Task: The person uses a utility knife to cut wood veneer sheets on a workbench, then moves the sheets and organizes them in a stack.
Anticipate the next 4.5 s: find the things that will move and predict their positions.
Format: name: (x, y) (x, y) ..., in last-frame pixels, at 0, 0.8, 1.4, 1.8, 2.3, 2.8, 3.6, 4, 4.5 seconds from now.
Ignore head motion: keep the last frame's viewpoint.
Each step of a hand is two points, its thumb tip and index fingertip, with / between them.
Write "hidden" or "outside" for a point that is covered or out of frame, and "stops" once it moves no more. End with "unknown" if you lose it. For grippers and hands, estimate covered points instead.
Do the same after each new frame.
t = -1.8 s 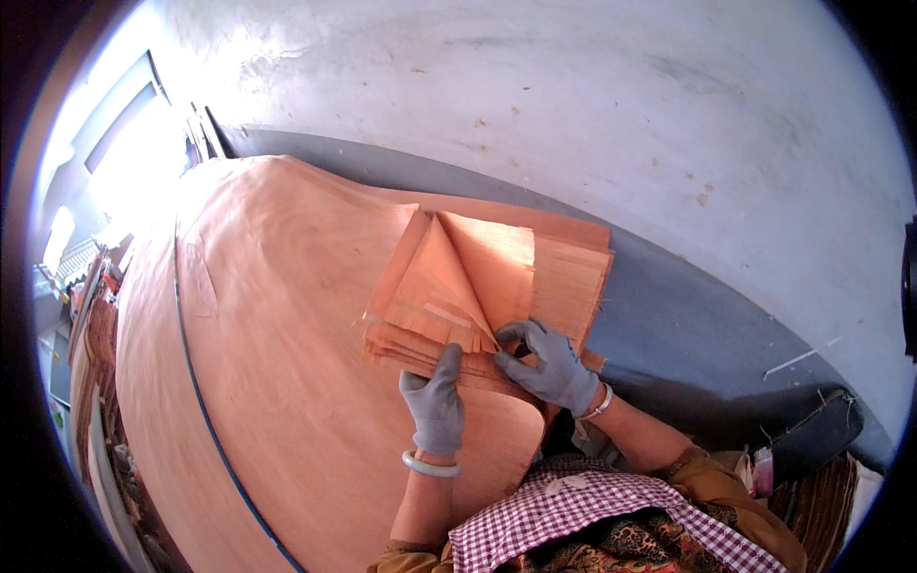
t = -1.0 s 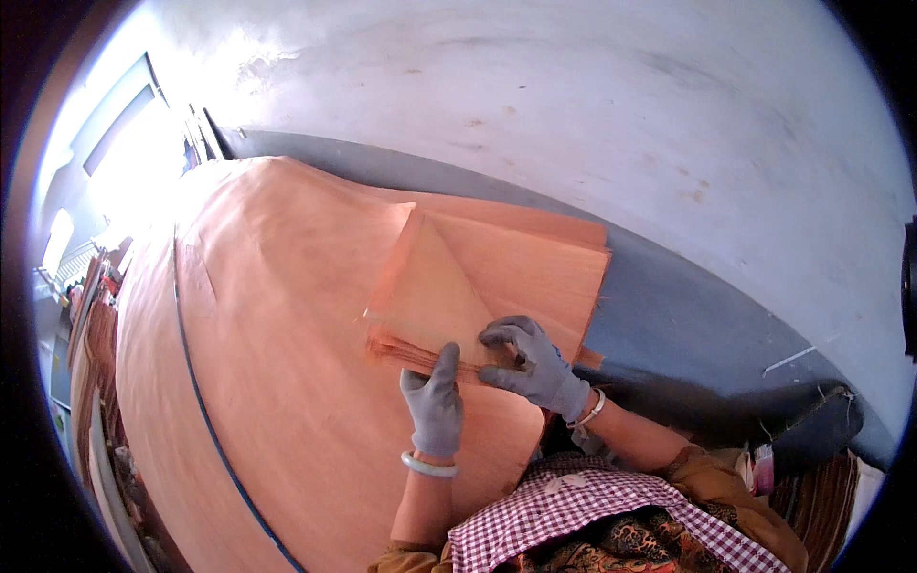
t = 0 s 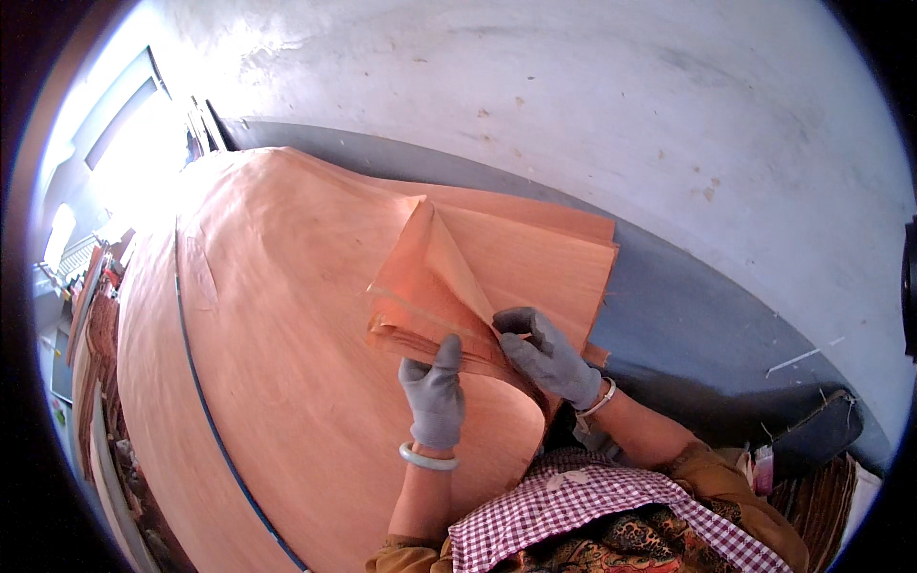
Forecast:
right hand: (504, 346)/(500, 320) (497, 359)/(496, 338) (510, 349)/(491, 310) (500, 363)/(496, 339) (496, 357)/(500, 335) (504, 354)/(495, 321) (513, 336)/(502, 313) (510, 345)/(510, 326) (496, 367)/(496, 330)

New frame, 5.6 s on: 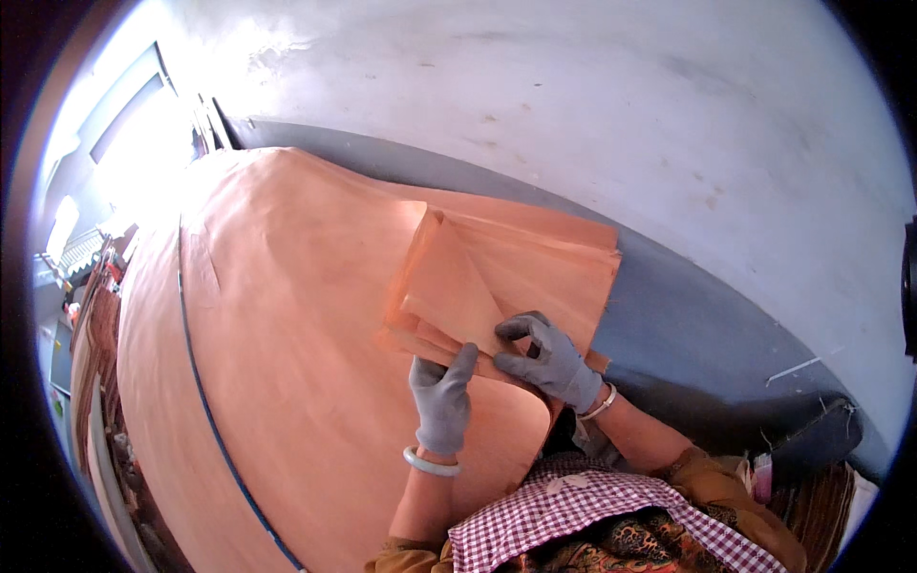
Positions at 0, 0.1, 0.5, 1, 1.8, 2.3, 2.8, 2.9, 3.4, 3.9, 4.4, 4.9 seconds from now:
bunch of thin veneer sheets: (447, 294) (445, 294) (443, 294) (444, 294) (451, 294) (454, 295) (455, 297) (455, 297) (462, 296) (463, 299) (482, 289) (482, 287)
left hand: (466, 350)/(456, 336) (465, 352)/(454, 339) (462, 352)/(450, 339) (465, 356)/(449, 338) (462, 353)/(442, 324) (461, 350)/(437, 321) (448, 349)/(434, 326) (447, 352)/(435, 330) (452, 346)/(443, 333) (451, 346)/(436, 326) (458, 345)/(434, 312) (481, 354)/(456, 320)
right hand: (501, 362)/(505, 333) (500, 361)/(502, 336) (508, 358)/(488, 338) (505, 353)/(505, 333) (496, 368)/(500, 344) (502, 367)/(501, 351) (523, 351)/(503, 309) (527, 355)/(499, 315) (513, 351)/(515, 334) (518, 342)/(510, 322) (514, 351)/(520, 341) (514, 356)/(520, 347)

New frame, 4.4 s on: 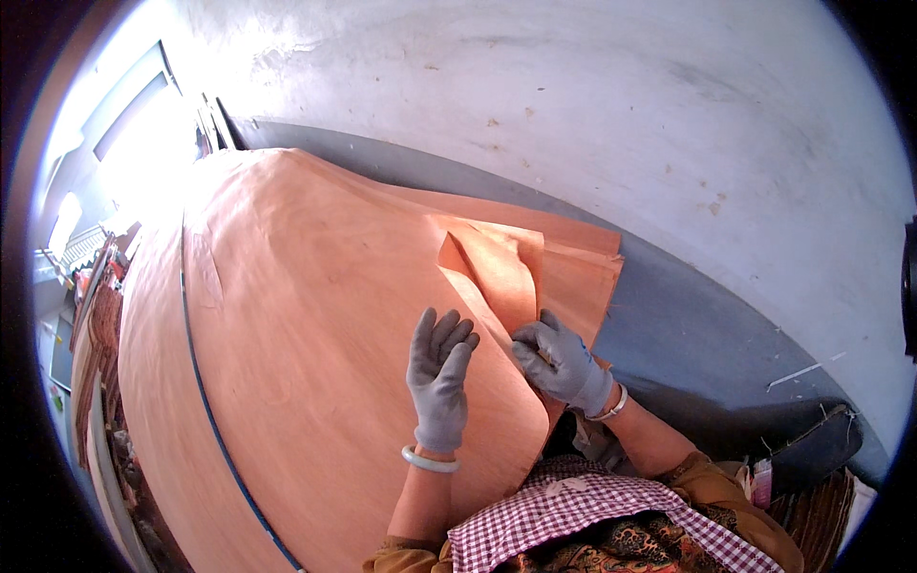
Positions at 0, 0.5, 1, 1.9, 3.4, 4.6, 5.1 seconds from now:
bunch of thin veneer sheets: (484, 291) (479, 291) (391, 275) (292, 324) hidden (272, 359) (272, 359)
left hand: (459, 346)/(436, 313) (482, 356)/(458, 321) (526, 390)/(502, 366) (368, 446)/(368, 440) (389, 435)/(368, 421) (487, 414)/(473, 374) (355, 544)/(328, 496)
right hand: (515, 353)/(521, 343) (515, 359)/(521, 349) (472, 355)/(460, 318) (562, 490)/(563, 487) (569, 495)/(574, 494) (640, 419)/(641, 400) outside

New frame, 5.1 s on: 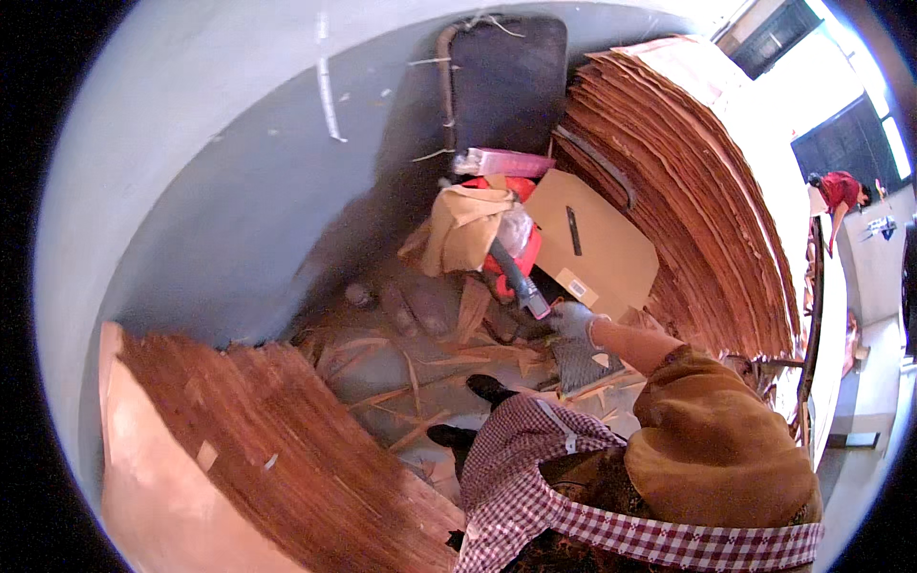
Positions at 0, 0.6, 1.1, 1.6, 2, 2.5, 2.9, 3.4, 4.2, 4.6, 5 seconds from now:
black utility knife: (573, 231) (586, 217) (553, 403) outside outside outside outside outside outside outside outside
left hand: outside outside outside outside (612, 563)/(603, 565) outside outside (716, 566)/(716, 567) outside outside outside
right hand: (547, 326)/(550, 323) (585, 230)/(589, 235) (542, 367)/(541, 375) outside outside outside outside outside outside outside outside

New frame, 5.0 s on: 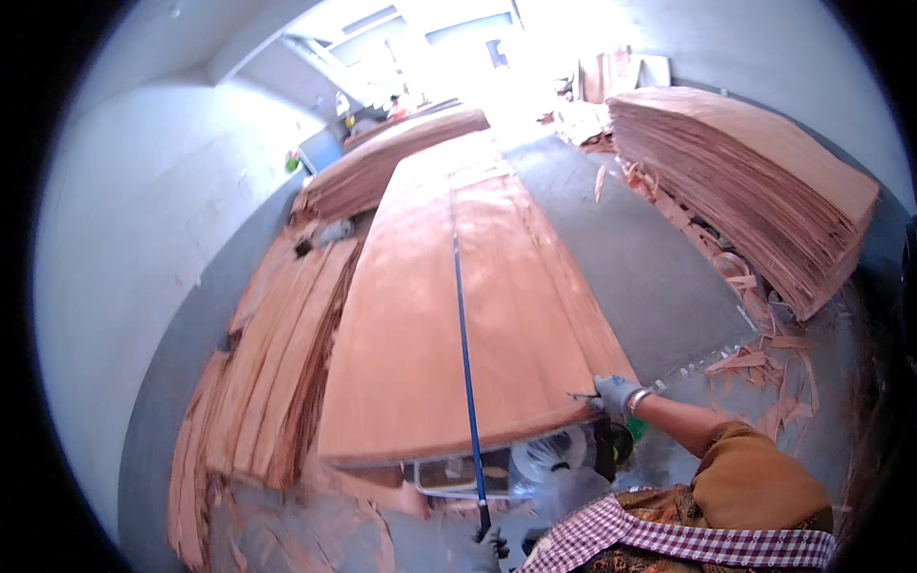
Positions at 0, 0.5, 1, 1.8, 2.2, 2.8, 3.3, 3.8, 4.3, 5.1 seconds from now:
long blue rod with black handle: (464, 344) (438, 312) (468, 298) (482, 294) (480, 303) (470, 304) (436, 328) (444, 339) (454, 354) (506, 224)
black utility knife: (585, 397) (584, 397) (595, 387) (539, 379) (555, 363) (530, 359) (415, 363) (429, 395) (469, 375) (532, 218)
large thin veneer sheet: (523, 279) (507, 265) (535, 275) (515, 291) (508, 295) (505, 297) (432, 291) (404, 294) (379, 303) (395, 286)
left hand: (495, 523)/(496, 528) (463, 484)/(467, 488) (487, 442)/(486, 432) (511, 389)/(513, 391) (507, 391)/(508, 392) (499, 405)/(503, 400) (462, 481)/(462, 463) (480, 460)/(491, 454) (456, 457)/(474, 455) (317, 456)/(327, 442)
right hand: (592, 402)/(601, 392) (596, 405)/(604, 395) (603, 396)/(606, 392) (525, 401)/(538, 393) (543, 388)/(558, 377) (531, 376)/(537, 378) (424, 375)/(428, 376) (434, 408)/(438, 410) (455, 397)/(460, 402) (555, 233)/(529, 246)

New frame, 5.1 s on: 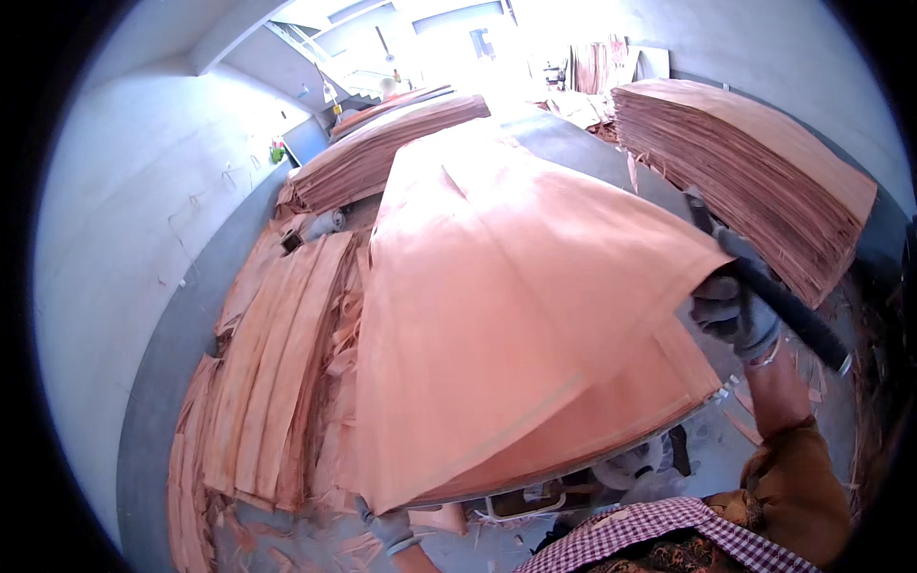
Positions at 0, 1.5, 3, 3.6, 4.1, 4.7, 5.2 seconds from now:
long blue rod with black handle: (616, 215) (717, 225) (757, 212) (724, 249) (690, 306) stops
black utility knife: (699, 215) (798, 306) (799, 313) (743, 307) (751, 409) (729, 440) (699, 450)
large thin veneer sheet: (502, 294) (630, 247) (646, 245) (552, 338) stops
clear plastic bag with tape roll: (638, 473) (638, 473) (638, 473) (638, 473) (638, 473) (651, 481) (660, 477)
left hand: (356, 500)/(364, 481) (565, 406)/(573, 406) (656, 383)/(662, 375) (705, 389)/(718, 388) (601, 518)/(602, 507) (639, 486)/(638, 490) (634, 475)/(622, 473)
right hand: (725, 234)/(698, 247) (792, 322)/(794, 309) (794, 320)/(791, 318) (744, 319)/(744, 329) (753, 419)/(758, 424) (729, 455)/(724, 457) (713, 462)/(704, 461)

